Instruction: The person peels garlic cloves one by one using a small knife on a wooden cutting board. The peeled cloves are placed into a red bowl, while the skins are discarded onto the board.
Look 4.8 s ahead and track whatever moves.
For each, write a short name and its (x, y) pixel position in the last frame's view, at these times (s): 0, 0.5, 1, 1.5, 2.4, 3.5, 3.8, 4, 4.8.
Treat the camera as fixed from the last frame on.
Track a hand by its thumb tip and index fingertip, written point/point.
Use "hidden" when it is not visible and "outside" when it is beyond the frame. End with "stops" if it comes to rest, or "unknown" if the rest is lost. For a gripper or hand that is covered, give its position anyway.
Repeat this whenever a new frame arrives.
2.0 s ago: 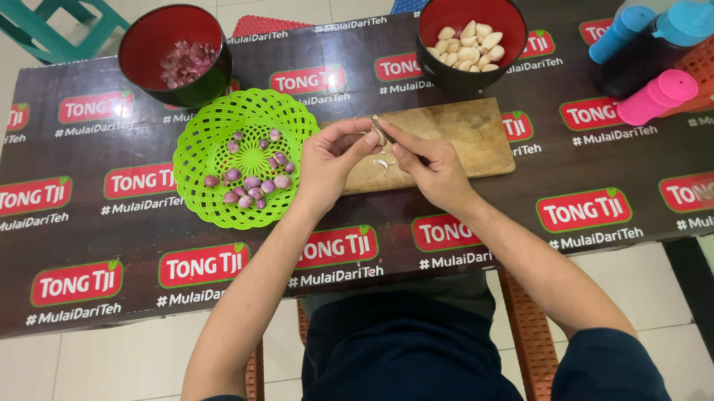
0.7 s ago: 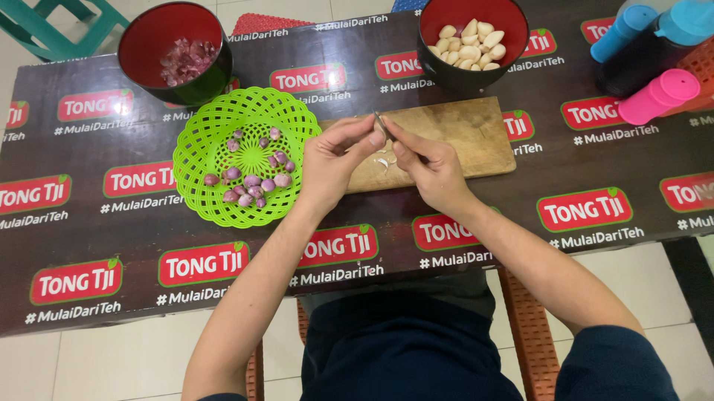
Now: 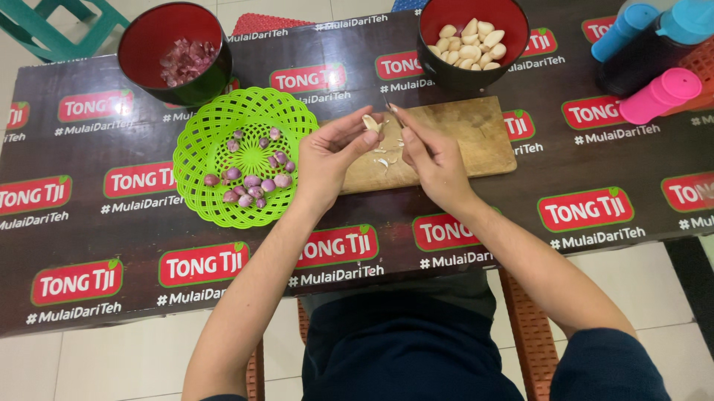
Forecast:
small red-handled knife: (398, 119) (390, 131) (389, 134) (386, 136) (388, 135) (392, 133) (384, 139) stops
left hand: (378, 136)/(370, 106) (356, 120)/(357, 102) (371, 131)/(370, 115) (373, 134)/(371, 119) (364, 126)/(364, 109) (367, 126)/(363, 106) (357, 119)/(360, 102) (362, 122)/(363, 99) (368, 129)/(373, 107)
right hand: (407, 133)/(392, 110) (396, 144)/(385, 109) (395, 147)/(379, 120) (391, 149)/(376, 123) (396, 147)/(383, 115) (399, 140)/(382, 118) (394, 150)/(378, 119) (391, 152)/(374, 121) (389, 152)/(375, 126)

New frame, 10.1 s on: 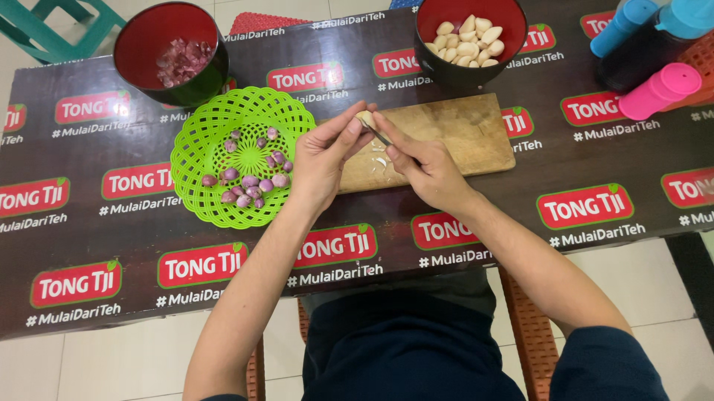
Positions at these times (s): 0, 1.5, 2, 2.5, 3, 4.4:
garlic clove: (365, 118) (362, 117) (362, 119) (364, 121) (350, 106) (366, 117)
small red-handled knife: (382, 138) (386, 134) (384, 136) (405, 117) (393, 124) (384, 135)
left hand: (360, 123)/(361, 101) (355, 120)/(357, 100) (362, 124)/(361, 102) (364, 125)/(361, 105) (353, 116)/(344, 85) (366, 129)/(363, 105)
right hand: (389, 151)/(373, 119) (393, 145)/(376, 120) (386, 146)/(370, 111) (409, 128)/(395, 98) (399, 133)/(385, 102) (390, 149)/(376, 118)

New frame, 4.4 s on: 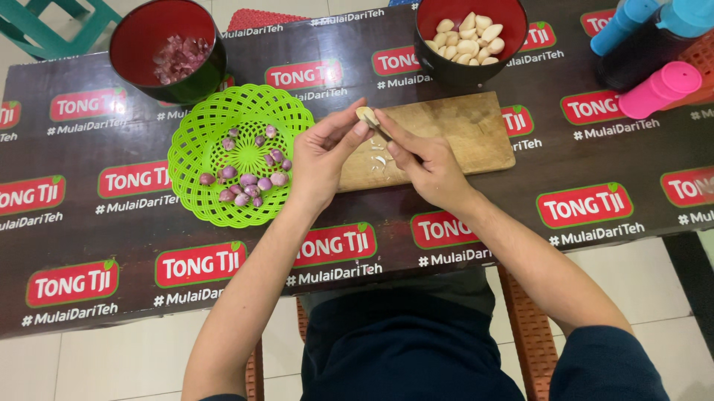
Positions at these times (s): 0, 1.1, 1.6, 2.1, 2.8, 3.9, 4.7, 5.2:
small red-handled knife: (384, 134) (388, 131) (392, 121) (384, 134) (392, 129) stops
right hand: (390, 147)/(376, 116) (393, 143)/(378, 121) (403, 134)/(387, 113) (395, 145)/(382, 112) (402, 136)/(387, 103) (397, 139)/(379, 114) (403, 136)/(390, 97) (399, 137)/(383, 112)

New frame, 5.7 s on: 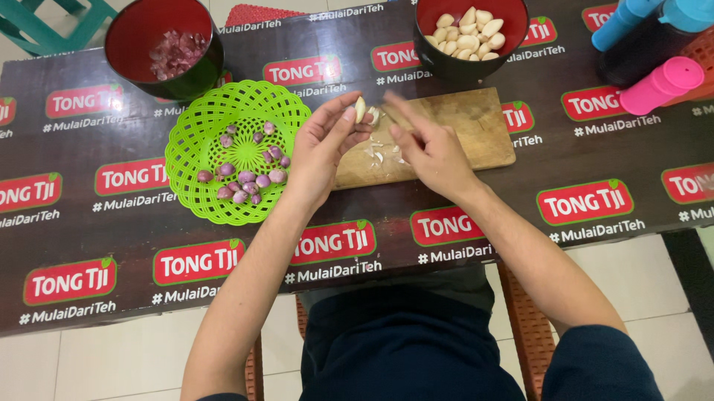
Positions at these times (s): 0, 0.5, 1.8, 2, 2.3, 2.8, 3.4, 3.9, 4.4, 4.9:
garlic clove: (360, 109) (365, 111) (357, 108) (360, 107) (369, 114) (374, 119) (370, 117) (361, 109) (367, 111) (370, 114)
left hand: (351, 115)/(356, 94) (357, 117)/(364, 101) (352, 116)/(357, 99) (353, 116)/(358, 99) (364, 121)/(368, 106) (373, 128)/(373, 114) (365, 124)/(369, 103) (358, 117)/(359, 90) (363, 121)/(366, 97) (376, 126)/(370, 101)
right hand: (385, 131)/(380, 102) (398, 133)/(380, 99) (391, 136)/(389, 122) (400, 121)/(384, 105) (390, 139)/(376, 109) (390, 136)/(378, 110) (393, 135)/(381, 107) (393, 126)/(394, 120) (387, 135)/(375, 101) (391, 141)/(375, 117)

